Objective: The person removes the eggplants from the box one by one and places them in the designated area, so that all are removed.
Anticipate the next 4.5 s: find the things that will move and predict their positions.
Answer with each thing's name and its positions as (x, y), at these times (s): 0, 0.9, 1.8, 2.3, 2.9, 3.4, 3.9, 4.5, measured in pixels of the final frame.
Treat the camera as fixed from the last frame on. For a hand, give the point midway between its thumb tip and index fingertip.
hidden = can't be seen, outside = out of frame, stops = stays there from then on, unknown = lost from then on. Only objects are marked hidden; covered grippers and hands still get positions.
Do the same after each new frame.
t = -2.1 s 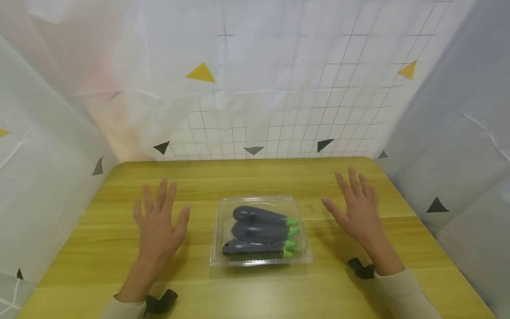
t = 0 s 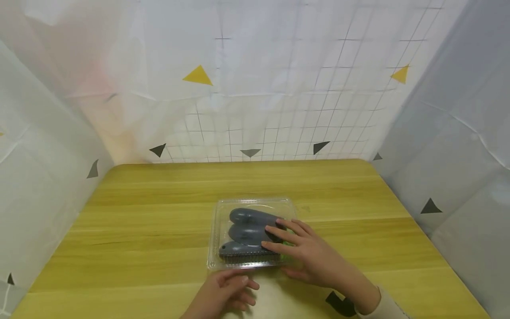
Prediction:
clear plastic clamshell box: (254, 233) (255, 234) (254, 233) (253, 231) (245, 226) stops
dark purple eggplant: (257, 218) (257, 218) (257, 218) (257, 215) (248, 212) stops
dark purple eggplant: (257, 233) (257, 233) (257, 233) (256, 231) (247, 227) stops
left hand: (256, 279) (258, 275) (264, 273) (273, 266) (267, 258) stops
right hand: (277, 260) (278, 259) (274, 256) (271, 253) (268, 250) (265, 250) (268, 247) (265, 242)

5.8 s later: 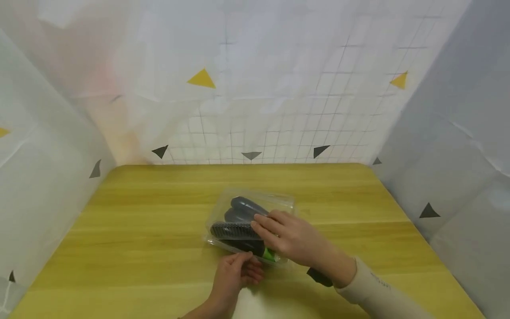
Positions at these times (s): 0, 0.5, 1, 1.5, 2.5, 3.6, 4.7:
left hand: (262, 258) (264, 258) (270, 263) (271, 264) (271, 260) (216, 217) (219, 226)
right hand: (263, 230) (262, 219) (275, 187) (279, 168) (289, 174) (281, 196) (261, 204)

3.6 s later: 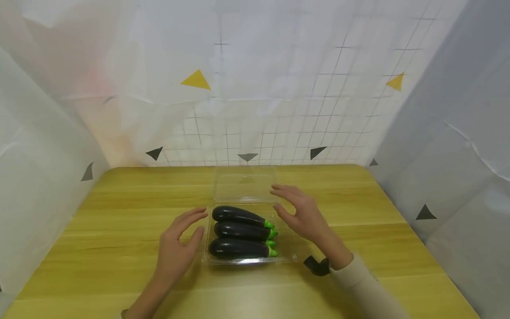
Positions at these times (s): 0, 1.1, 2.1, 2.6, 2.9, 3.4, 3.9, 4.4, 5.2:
dark purple eggplant: (241, 216) (241, 216) (241, 216) (241, 214) (242, 211) (247, 205) (258, 198) (272, 192) (289, 184)
right hand: (277, 199) (257, 207) (247, 215) (247, 212) (248, 210) (254, 204) (265, 197) (280, 191) (297, 184)

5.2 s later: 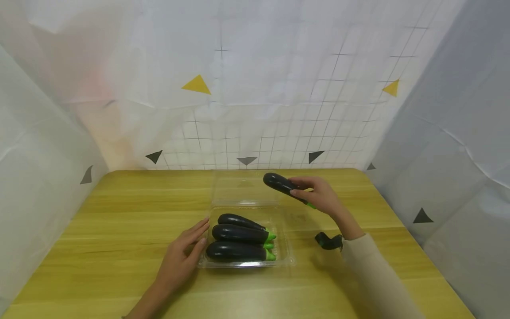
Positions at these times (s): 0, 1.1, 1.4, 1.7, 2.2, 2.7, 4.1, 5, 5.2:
dark purple eggplant: (287, 187) (302, 175) (306, 175) (307, 180) (307, 184) stops
right hand: (295, 187) (311, 174) (314, 173) (315, 177) (315, 183) (315, 182) (307, 178) (275, 190) (269, 197)

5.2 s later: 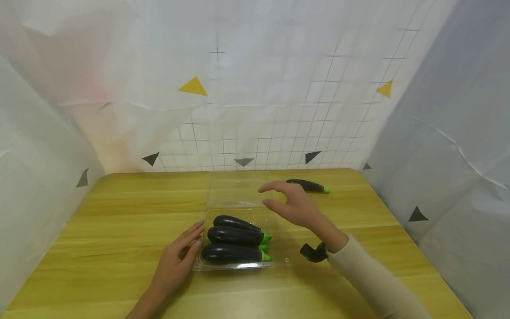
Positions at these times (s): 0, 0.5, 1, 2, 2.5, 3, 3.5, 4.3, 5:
dark purple eggplant: (237, 235) (237, 235) (237, 235) (236, 233) (237, 231) (242, 224) (246, 221) (254, 212) (271, 205)
right hand: (266, 197) (257, 209) (249, 218) (242, 233) (244, 229) (248, 225) (251, 222) (260, 213) (277, 206)

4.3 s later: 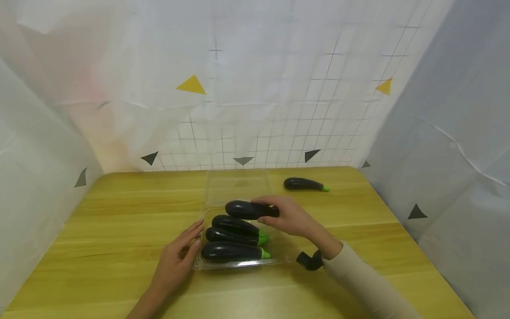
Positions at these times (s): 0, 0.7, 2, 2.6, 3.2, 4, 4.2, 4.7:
dark purple eggplant: (254, 211) (271, 204) (298, 193) (304, 195) stops
right hand: (260, 212) (276, 205) (303, 194) (311, 196) (314, 196) (317, 193) (315, 193) (299, 192)

